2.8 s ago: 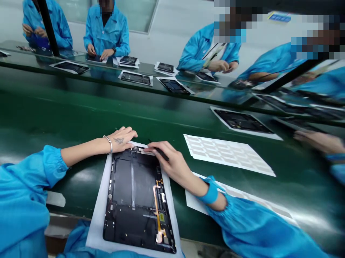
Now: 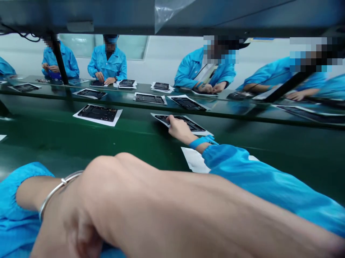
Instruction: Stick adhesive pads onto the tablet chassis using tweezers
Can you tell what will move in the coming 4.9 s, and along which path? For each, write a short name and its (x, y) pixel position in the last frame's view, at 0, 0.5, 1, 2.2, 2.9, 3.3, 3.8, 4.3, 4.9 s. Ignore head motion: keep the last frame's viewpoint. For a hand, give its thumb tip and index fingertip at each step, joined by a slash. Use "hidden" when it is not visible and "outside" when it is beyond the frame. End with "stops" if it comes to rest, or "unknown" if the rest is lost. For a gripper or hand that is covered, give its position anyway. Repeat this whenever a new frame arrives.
black tablet chassis on white sheet: (182, 124) (143, 160) (138, 190) (134, 202) (134, 202) (144, 214) (146, 225) stops
black tweezers: hidden (168, 200) outside (295, 207) (325, 202) (199, 154) (160, 152) stops
small pale adhesive pad: hidden hidden hidden hidden (262, 196) (177, 170) (152, 167) stops
right hand: (171, 128)/(166, 122) (162, 197)/(148, 189) outside/(322, 217) (282, 200)/(280, 209) (324, 198)/(307, 204) (191, 150)/(190, 161) (154, 149)/(159, 160) stops

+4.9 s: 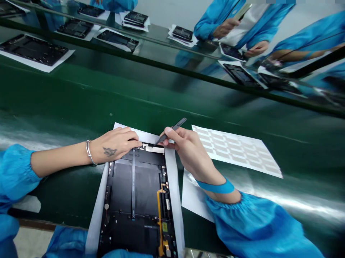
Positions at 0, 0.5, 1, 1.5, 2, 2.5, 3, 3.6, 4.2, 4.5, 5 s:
black tablet chassis on white sheet: (137, 203) (136, 202) (135, 199) stops
black tweezers: (171, 132) (170, 131) (178, 132) (167, 140) (175, 137) (176, 167) (173, 168) (188, 143) (189, 144) (199, 139) (174, 142)
left hand: (132, 147)/(140, 147) (131, 146)/(142, 147) (129, 145)/(142, 145) (130, 146)/(140, 145) (130, 145)/(141, 146) (134, 144)/(142, 147) (133, 144)/(141, 147) (134, 145)/(143, 146) (135, 145)/(143, 147) (138, 146)/(150, 146) (129, 145)/(141, 148)
right hand: (163, 127)/(167, 142) (163, 126)/(166, 142) (169, 130)/(165, 137) (159, 139)/(154, 142) (169, 137)/(162, 142) (164, 162)/(157, 157) (164, 164)/(155, 158) (181, 140)/(174, 143) (180, 141)/(173, 144) (191, 135)/(183, 137) (167, 143)/(158, 146)

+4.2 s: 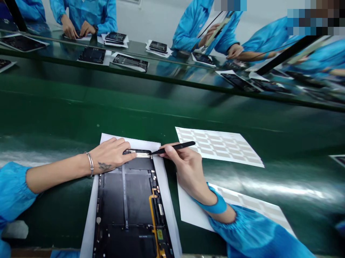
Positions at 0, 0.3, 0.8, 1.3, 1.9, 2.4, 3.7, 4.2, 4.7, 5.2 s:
black tablet chassis on white sheet: (130, 207) (130, 207) (130, 210) (131, 212) (130, 209) (130, 210) (130, 198) (96, 91) (59, 80) (22, 80)
black tablet chassis on white sheet: hidden hidden hidden hidden hidden (257, 111) (257, 111) (258, 100) (241, 100) (177, 101)
black tweezers: (173, 148) (181, 143) (159, 148) (163, 152) (193, 145) (152, 161) (181, 130) hidden hidden hidden
left hand: (125, 155)/(133, 155) (128, 155)/(140, 154) (119, 155)/(131, 157) (122, 157)/(132, 158) (136, 153)/(140, 152) (128, 149)/(144, 138) (120, 143)/(119, 139) (66, 73)/(64, 78) (30, 70)/(17, 63) (137, 112)/(149, 99)
right hand: (165, 147)/(160, 149) (173, 141)/(168, 142) (152, 150)/(146, 153) (157, 154)/(154, 161) (180, 146)/(173, 140) (148, 162)/(138, 160) (170, 128)/(163, 126) (237, 90)/(242, 88) (211, 104)/(215, 99) (181, 114)/(171, 107)

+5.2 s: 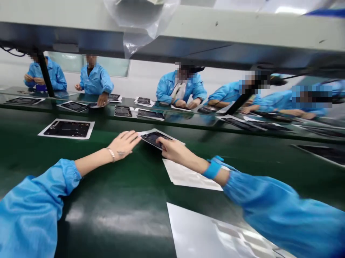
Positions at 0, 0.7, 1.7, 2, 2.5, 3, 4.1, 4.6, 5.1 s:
black tablet chassis on white sheet: (161, 140) (119, 221) (121, 230) (121, 230) (121, 230) (119, 254) (121, 247) (121, 247) (121, 244)
black tweezers: hidden (309, 239) (262, 218) (253, 215) (308, 220) (138, 169) stops
small pale adhesive pad: hidden hidden hidden hidden (247, 218) (132, 187) stops
left hand: (129, 148)/(137, 139) outside (216, 236)/(235, 241) (217, 235)/(236, 242) (167, 200)/(171, 193) (115, 187)/(120, 186) (116, 187)/(123, 189) stops
right hand: (165, 151)/(157, 145) (295, 231)/(275, 227) (251, 211)/(246, 218) (243, 210)/(245, 221) (279, 206)/(271, 214) (130, 167)/(138, 178) (131, 169)/(140, 181) (130, 169)/(140, 180) (131, 170)/(137, 178)

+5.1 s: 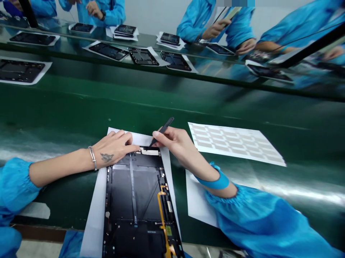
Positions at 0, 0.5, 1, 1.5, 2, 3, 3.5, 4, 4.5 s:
black tweezers: (162, 132) (161, 140) (162, 145) (183, 158) (173, 168) (182, 143) (180, 142) (180, 142) (194, 135)
left hand: (127, 149)/(137, 151) (127, 150)/(137, 150) (128, 151)/(137, 150) (129, 151)/(141, 150) (130, 151)/(141, 151) (131, 151)/(145, 150) (135, 152)/(150, 150) (135, 151)/(143, 148) (136, 150)/(155, 150)
right hand: (152, 132)/(156, 140) (151, 141)/(150, 147) (154, 143)/(152, 148) (166, 157)/(161, 155) (160, 166)/(153, 162) (172, 141)/(169, 145) (170, 141)/(168, 146) (171, 140)/(168, 145) (181, 133)/(172, 133)

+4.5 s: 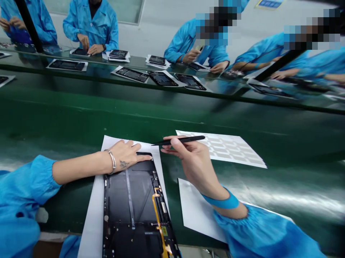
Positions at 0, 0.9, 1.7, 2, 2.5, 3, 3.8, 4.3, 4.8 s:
black tweezers: (179, 141) (160, 155) (177, 149) (171, 148) (170, 145) (175, 129) (212, 177) (180, 150) (196, 140)
left hand: (132, 157)/(149, 157) (123, 159)/(134, 160) (129, 153)/(130, 158) (131, 156)/(135, 158) (136, 159)/(148, 159) (127, 153)/(141, 158) (124, 152)/(132, 156) (122, 146)/(128, 145) (117, 148)/(118, 138)
right hand: (168, 139)/(162, 140) (151, 157)/(147, 157) (166, 150)/(162, 151) (160, 149)/(156, 152) (162, 144)/(158, 147) (165, 128)/(162, 131) (206, 177)/(195, 175) (175, 149)/(165, 149) (192, 137)/(179, 141)

